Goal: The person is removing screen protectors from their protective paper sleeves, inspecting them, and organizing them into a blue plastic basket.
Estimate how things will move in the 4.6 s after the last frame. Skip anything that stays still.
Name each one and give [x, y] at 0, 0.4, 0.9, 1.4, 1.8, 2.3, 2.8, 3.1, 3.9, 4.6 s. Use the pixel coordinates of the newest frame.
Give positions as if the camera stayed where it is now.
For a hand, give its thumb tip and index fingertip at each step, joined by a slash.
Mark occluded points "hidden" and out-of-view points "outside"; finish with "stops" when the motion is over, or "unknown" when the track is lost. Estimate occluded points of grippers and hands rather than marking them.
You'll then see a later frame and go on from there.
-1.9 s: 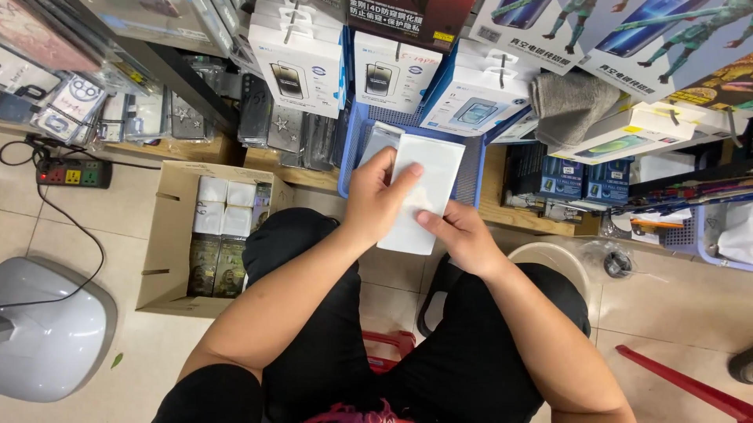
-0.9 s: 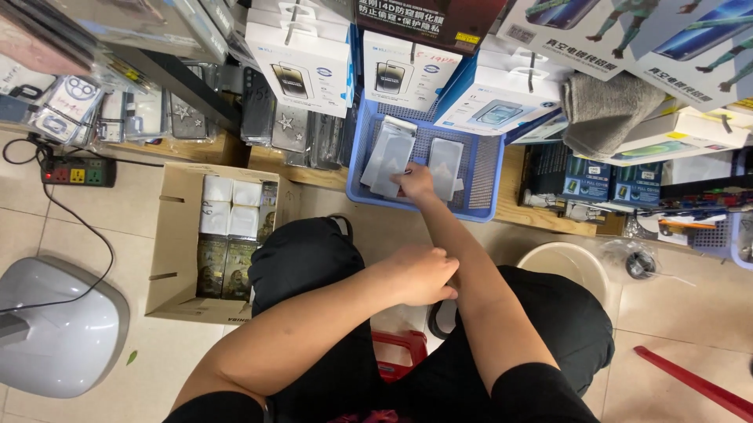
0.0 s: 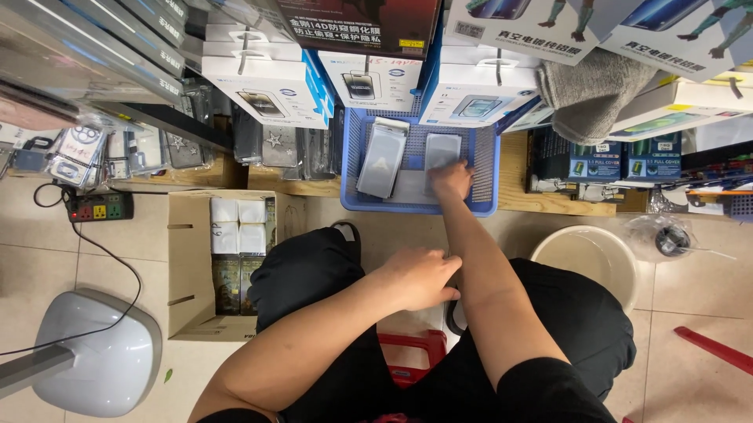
white paper sleeve: [441, 161] [444, 163] [461, 269] [428, 412] outside outside outside outside outside outside
black Super Glass screen protector: hidden hidden hidden [429, 228] [439, 238] [449, 259] [511, 295] [572, 261] [462, 318] [440, 325]
left hand: [455, 295]/[451, 266] [455, 289]/[443, 264] [412, 204]/[390, 196] [393, 239]/[463, 215] [407, 283]/[470, 285] [439, 300]/[478, 312] outside/[513, 396] [467, 414]/[486, 378] [446, 292]/[492, 306] [423, 272]/[482, 297]
right hand: [432, 174]/[460, 164] [447, 170]/[454, 171] [458, 215]/[454, 223] [406, 320]/[405, 330] [416, 327]/[407, 328] [506, 278]/[475, 239] [566, 264]/[516, 227] [688, 238]/[623, 192] [523, 264]/[473, 236] [497, 282]/[452, 249]

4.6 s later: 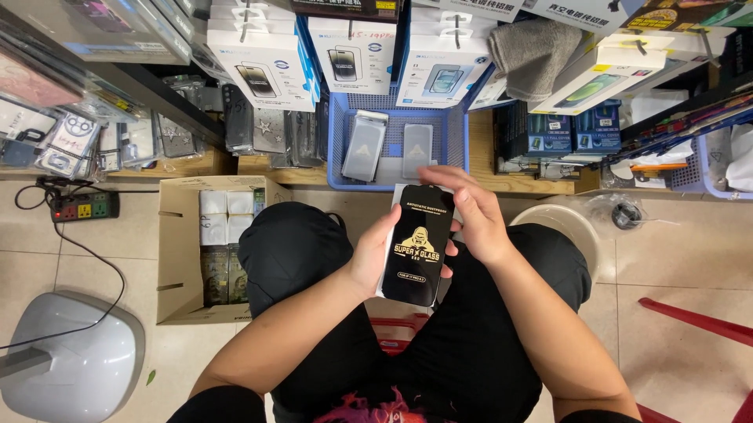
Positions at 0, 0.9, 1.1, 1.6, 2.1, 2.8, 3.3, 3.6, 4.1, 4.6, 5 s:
white paper sleeve: [391, 244] [370, 160] [345, 162] [370, 176] [375, 179] [375, 181] [366, 171] [342, 163] [384, 197] [391, 202] [366, 184]
black Super Glass screen protector: [418, 244] [383, 213] [376, 206] [393, 226] [397, 229] [396, 229] [391, 219] [374, 202] [401, 237] [407, 242] [398, 225]
left hand: [401, 196]/[452, 219] [353, 172]/[405, 170] [341, 168]/[400, 171] [368, 180]/[426, 188] [375, 186]/[424, 197] [371, 182]/[428, 190] [364, 181]/[415, 189] [337, 167]/[403, 175] [382, 185]/[431, 191] [397, 207]/[435, 215] [374, 185]/[420, 189]
right hand: [460, 188]/[424, 173] [393, 288]/[367, 237] [385, 319]/[353, 270] [405, 264]/[379, 218] [441, 221]/[430, 163] [404, 263]/[381, 211] [414, 259]/[397, 196] [369, 307]/[343, 262] [401, 263]/[382, 205] [422, 238]/[415, 174] [426, 222]/[426, 162]

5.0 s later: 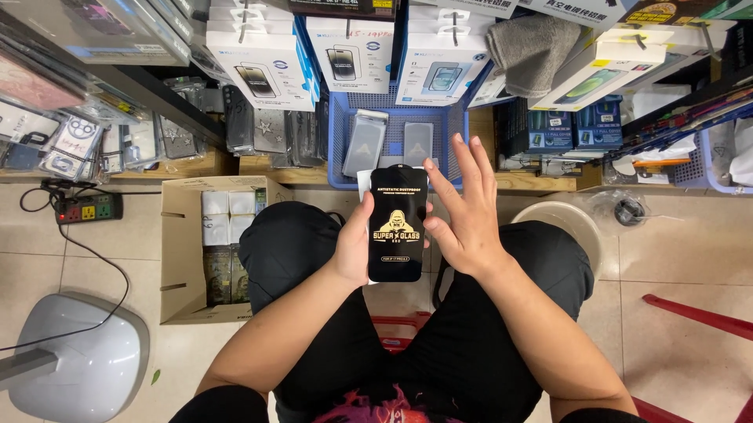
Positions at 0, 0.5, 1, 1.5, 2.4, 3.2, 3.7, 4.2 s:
white paper sleeve: [365, 184] [339, 168] [321, 186] [334, 208] [340, 207] [398, 221] [395, 204] [371, 203]
black Super Glass screen protector: [397, 224] [379, 205] [333, 176] [350, 186] [363, 192] [412, 225] [413, 217] [457, 210]
left hand: [372, 185]/[419, 188] [350, 168]/[391, 161] [293, 151]/[342, 136] [302, 157]/[357, 143] [330, 161]/[359, 149] [426, 244]/[422, 180] [436, 238]/[398, 162] [376, 188]/[384, 164]
right hand: [424, 222]/[424, 161] [414, 244]/[402, 180] [407, 283]/[376, 226] [397, 289]/[373, 238] [399, 306]/[375, 252] [437, 259]/[411, 203] [421, 217]/[418, 163] [499, 172]/[437, 157]

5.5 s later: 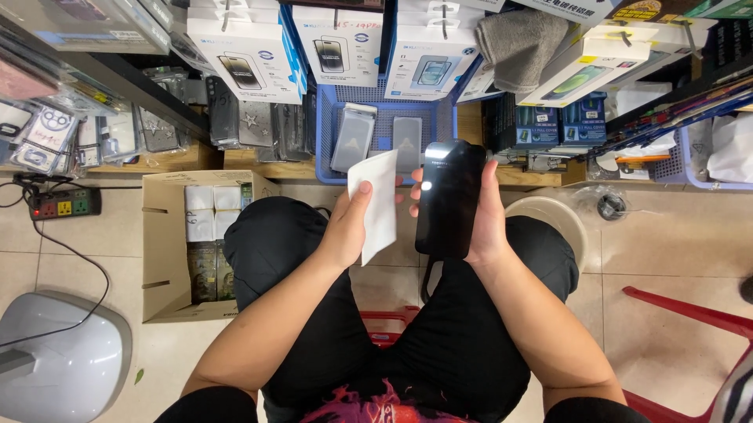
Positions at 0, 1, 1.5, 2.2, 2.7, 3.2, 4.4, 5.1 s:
white paper sleeve: [375, 204] [410, 198] [420, 198] [392, 212] [381, 190] [399, 227] [353, 137] [347, 131]
black Super Glass screen protector: [449, 200] [469, 171] [459, 169] hidden hidden hidden hidden hidden
left hand: [373, 176]/[398, 182] [400, 196]/[409, 193] [408, 199]/[413, 196] [388, 171]/[385, 184] [346, 142]/[356, 161] [399, 193]/[383, 207] [389, 216]/[383, 206] [392, 236]/[390, 220]
right hand: [495, 156]/[411, 167] [506, 162]/[519, 136] [470, 167]/[485, 143] [388, 218]/[397, 191] [373, 230]/[374, 253] [419, 179]/[411, 197] [364, 160]/[368, 155] [366, 145]/[383, 152]

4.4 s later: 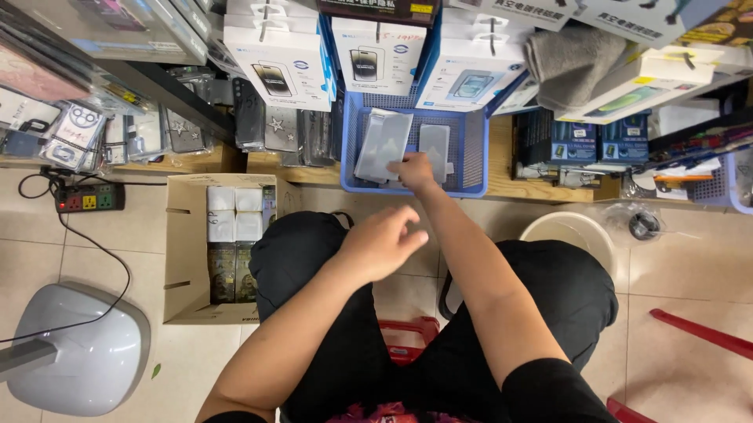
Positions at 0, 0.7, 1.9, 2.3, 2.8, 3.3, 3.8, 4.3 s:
white paper sleeve: [434, 150] [434, 150] [434, 150] [434, 150] [436, 149] [411, 147] [451, 189] [427, 190]
left hand: [425, 236]/[416, 223] [426, 255]/[422, 237] [432, 258]/[427, 238] [431, 256]/[428, 237] [432, 254]/[428, 235] [422, 207]/[411, 186] [443, 146]/[456, 156] [430, 148]/[466, 157]
right hand: [391, 167]/[394, 163] [394, 153]/[410, 159] [422, 165]/[457, 152] [428, 167]/[457, 155] [424, 165]/[452, 154] [406, 165]/[415, 160] [432, 206]/[434, 195] [404, 234]/[405, 243]

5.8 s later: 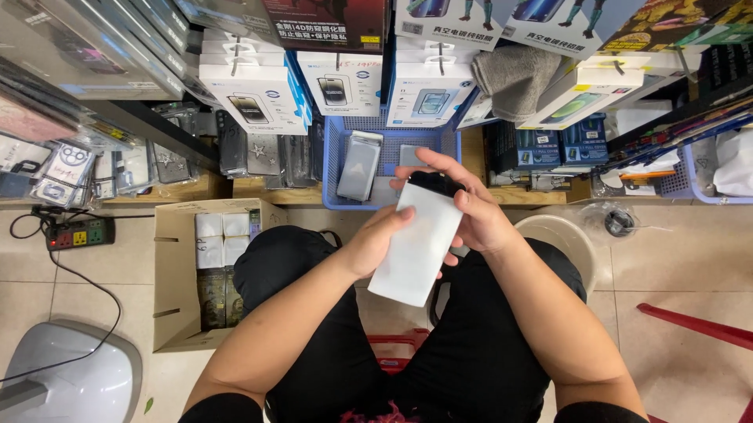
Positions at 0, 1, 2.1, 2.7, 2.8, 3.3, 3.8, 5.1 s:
white paper sleeve: [415, 244] [421, 272] [374, 183] [349, 166] [337, 161] hidden hidden hidden
black Super Glass screen protector: [434, 184] [469, 191] [398, 231] [379, 214] [370, 208] [358, 195] [392, 230] [387, 220]
left hand: [427, 213]/[449, 228] [423, 229]/[468, 235] [375, 179]/[431, 196] [352, 174]/[393, 170] [341, 162]/[384, 159] [322, 156]/[379, 154] [372, 186]/[417, 191] [368, 176]/[403, 183]
right hand: [459, 195]/[418, 153] [536, 129]/[486, 122] [445, 197]/[412, 151] [394, 237]/[375, 186] [386, 255]/[363, 204] [369, 301]/[341, 263] [423, 216]/[392, 171] [407, 244]/[382, 180]

